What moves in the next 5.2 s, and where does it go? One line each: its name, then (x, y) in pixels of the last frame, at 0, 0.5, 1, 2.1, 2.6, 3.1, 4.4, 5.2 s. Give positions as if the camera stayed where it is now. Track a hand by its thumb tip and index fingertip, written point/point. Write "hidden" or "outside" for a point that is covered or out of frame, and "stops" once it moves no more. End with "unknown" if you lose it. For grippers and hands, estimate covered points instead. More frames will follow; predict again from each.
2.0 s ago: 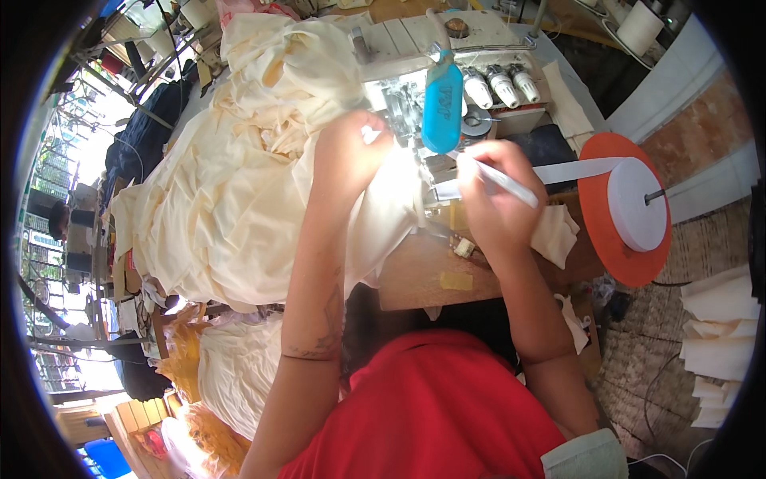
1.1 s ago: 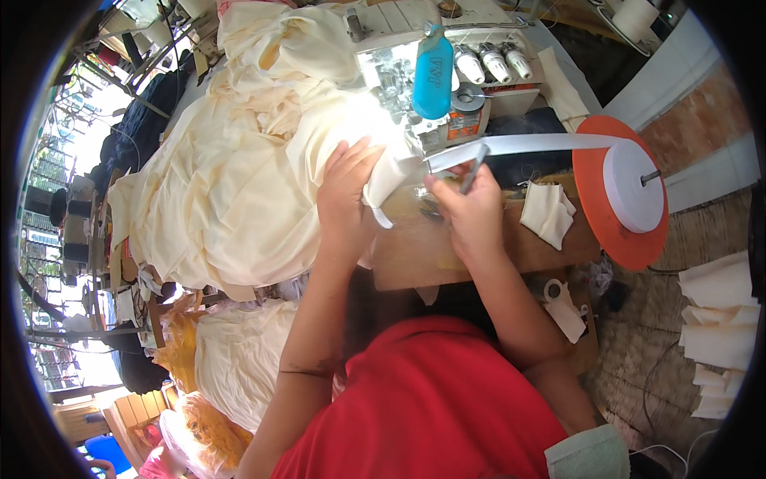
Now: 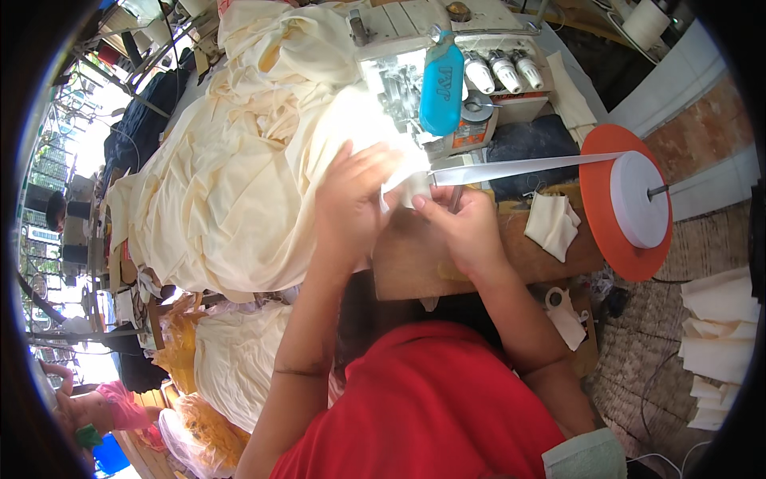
thread snips: (449, 231) (449, 231) (449, 231) (444, 235) (443, 261) (368, 257) (483, 221) (483, 221)
cream printed T-shirt: (353, 138) (330, 136) (321, 135) (312, 139) (326, 170) (331, 184) (324, 194) (357, 214)
left hand: (397, 184)/(404, 158) (397, 163)/(403, 144) (391, 151)/(401, 137) (382, 147)/(381, 126) (309, 121)/(301, 104) (315, 243)/(317, 242) (267, 153)/(273, 159) (307, 171)/(307, 153)
right hand: (417, 195)/(414, 196) (411, 170)/(415, 177) (420, 240)/(422, 224) (448, 243)/(457, 220) (450, 259)/(447, 247) (362, 256)/(375, 246) (394, 242)/(384, 240) (456, 268)/(441, 239)

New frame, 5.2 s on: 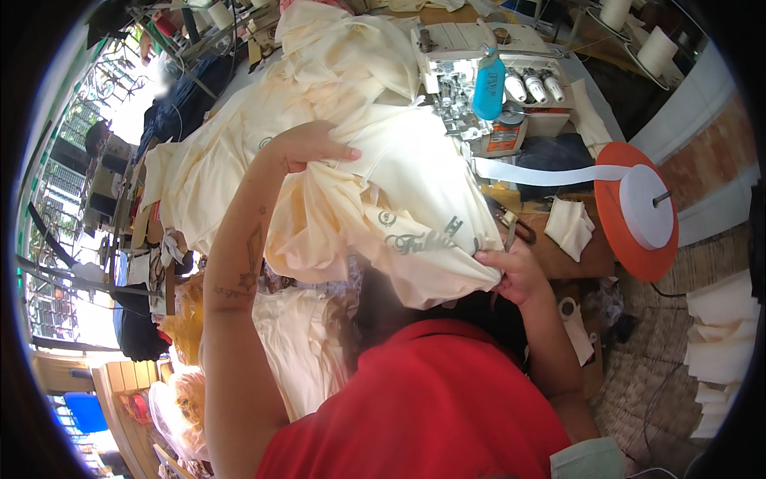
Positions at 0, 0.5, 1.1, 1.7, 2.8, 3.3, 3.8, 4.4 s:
metal tweezers: hidden (515, 287) (526, 300) (502, 286) hidden hidden hidden hidden
cream printed T-shirt: (395, 204) (401, 214) (411, 260) (362, 260) (337, 54) (340, 73) stops
cream printed shirt panel: (215, 168) (215, 168) (215, 168) (215, 168) (215, 168) (215, 168) (215, 168) (238, 191)
left hand: (360, 153)/(357, 142) (282, 226)/(273, 209) (331, 320)/(314, 311) (316, 320)/(317, 271) (382, 58)/(391, 61) unknown
right hand: (482, 256)/(470, 232) (492, 301)/(488, 291) (505, 308)/(506, 298) (493, 286)/(500, 287) (510, 266)/(517, 253) (499, 262)/(507, 250) (510, 258)/(518, 248) (511, 268)/(518, 259)

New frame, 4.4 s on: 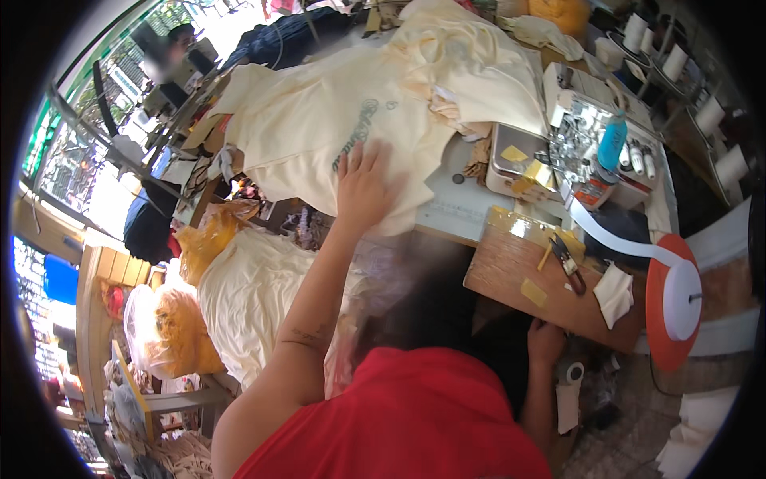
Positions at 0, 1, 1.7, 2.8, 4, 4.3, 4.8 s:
metal tweezers: hidden (506, 343) (438, 169) hidden (589, 271) (570, 257) (611, 273)
cream printed shirt panel: (335, 132) (329, 136) (332, 140) (376, 235) (430, 202) (468, 199) (524, 194)
left hand: (401, 175)/(385, 144) (378, 162)/(381, 176) (315, 118)/(330, 118) (374, 270)/(391, 234) (571, 212)/(540, 195) (549, 137)/(548, 131) (555, 106)/(559, 97)
right hand: (540, 316)/(549, 312) (494, 334)/(499, 332) (419, 179)/(417, 161) (415, 277)/(422, 248) (539, 253)/(568, 217) (539, 230)/(538, 234) (576, 230)/(569, 234)

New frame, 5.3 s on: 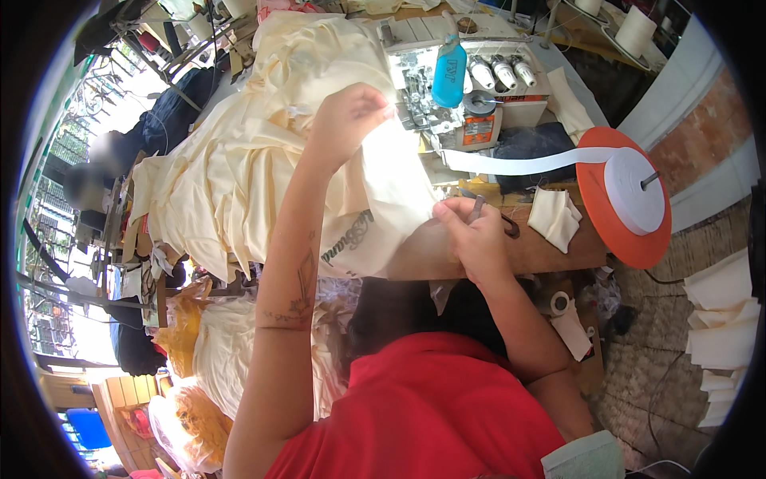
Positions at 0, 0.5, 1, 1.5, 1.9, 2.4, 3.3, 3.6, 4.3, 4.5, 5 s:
metal tweezers: (475, 211) (474, 211) (488, 242) (486, 226) (482, 218) (483, 239) (513, 269) (526, 283) (486, 201) (466, 204) (451, 188)
cream printed shirt panel: (353, 204) (335, 200) (338, 204) (339, 198) (333, 203) (373, 207) (273, 184) stops
plain cream shirt panel: (233, 353) (233, 353) (233, 353) (233, 353) (233, 353) (233, 353) (280, 389) (310, 342) (367, 260) (381, 229) (390, 219)
left hand: (390, 113)/(384, 109) (405, 126)/(403, 118) (421, 171)/(420, 142) (430, 158)/(408, 120) (432, 160)/(408, 118) (360, 228)/(351, 206) (355, 330)/(349, 320) (258, 323)/(252, 304) (433, 197)/(424, 179) (409, 142)/(405, 138) (402, 140)/(404, 127)
right hand: (437, 207)/(434, 214) (434, 211)/(432, 219) (447, 241)/(443, 247) (449, 223)/(444, 231) (450, 213)/(446, 225) (456, 208)/(452, 213) (391, 335)/(384, 309) (492, 286)/(482, 273) (440, 211)/(441, 200) (427, 207)/(429, 207) (426, 187)/(428, 191)

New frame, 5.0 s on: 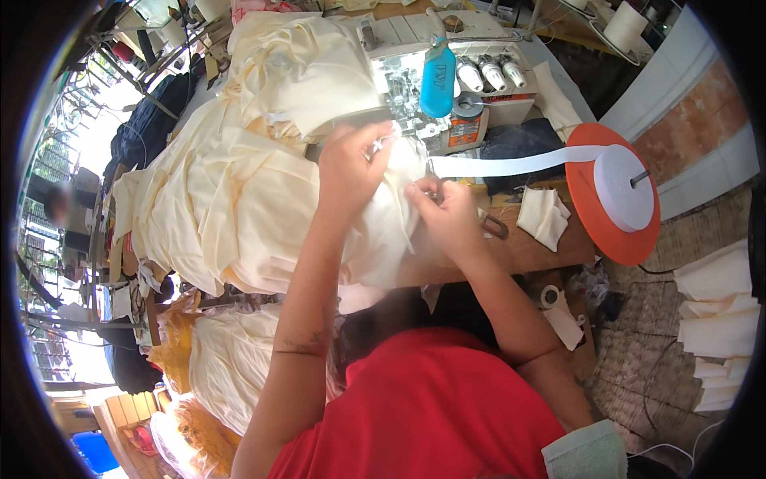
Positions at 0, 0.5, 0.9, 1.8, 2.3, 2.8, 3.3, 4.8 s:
metal tweezers: (437, 192) (478, 205) (489, 140) (477, 145) (483, 150) (483, 153) (485, 157) (455, 203)
plain cream shirt panel: (377, 228) (384, 220) (380, 215) (382, 214) (382, 210) (369, 220) (369, 217) (330, 215)
left hand: (385, 145)/(387, 131) (388, 144)/(385, 135) (391, 143)/(389, 135) (390, 142)/(388, 135) (393, 142)/(389, 135) (394, 141)/(394, 133) (397, 147)/(396, 141) (274, 173)/(271, 157)
right hand: (412, 192)/(414, 196) (475, 184)/(453, 206) (471, 135)/(467, 132) (456, 137)/(455, 129) (460, 142)/(460, 134) (466, 151)/(471, 142) (464, 154)/(467, 146) (460, 204)/(461, 199)

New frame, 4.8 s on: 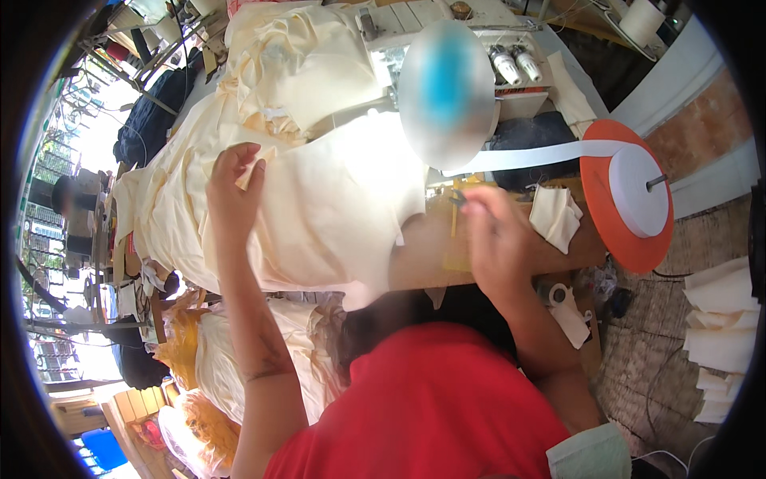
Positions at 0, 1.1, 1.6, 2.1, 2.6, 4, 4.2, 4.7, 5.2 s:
metal tweezers: (464, 204) (474, 179) (468, 172) (461, 161) hidden (424, 170) (420, 163) (439, 212) (432, 210)
cream printed shirt panel: (197, 210) (266, 195) (266, 196) (257, 187) (254, 186) (246, 196) (241, 187) (244, 194) (260, 186)
plain cream shirt panel: (335, 210) (393, 179) (368, 156) (355, 153) (342, 162) (339, 183) (333, 170) (341, 185) (329, 197)
left hand: (274, 171)/(270, 155) (415, 198)/(414, 162) (403, 166)/(410, 143) (398, 152)/(408, 129) (393, 148)/(410, 126) (400, 146)/(414, 127) (394, 140)/(403, 125) (387, 127)/(392, 114) (299, 257)/(295, 236)
right hand: (469, 205)/(471, 199) (430, 182)/(428, 196) (425, 174)/(421, 185) (414, 152)/(412, 157) (420, 218)/(425, 210) (431, 199)/(420, 179) (424, 201)/(416, 175) (444, 239)/(439, 221) (394, 218)/(390, 209)

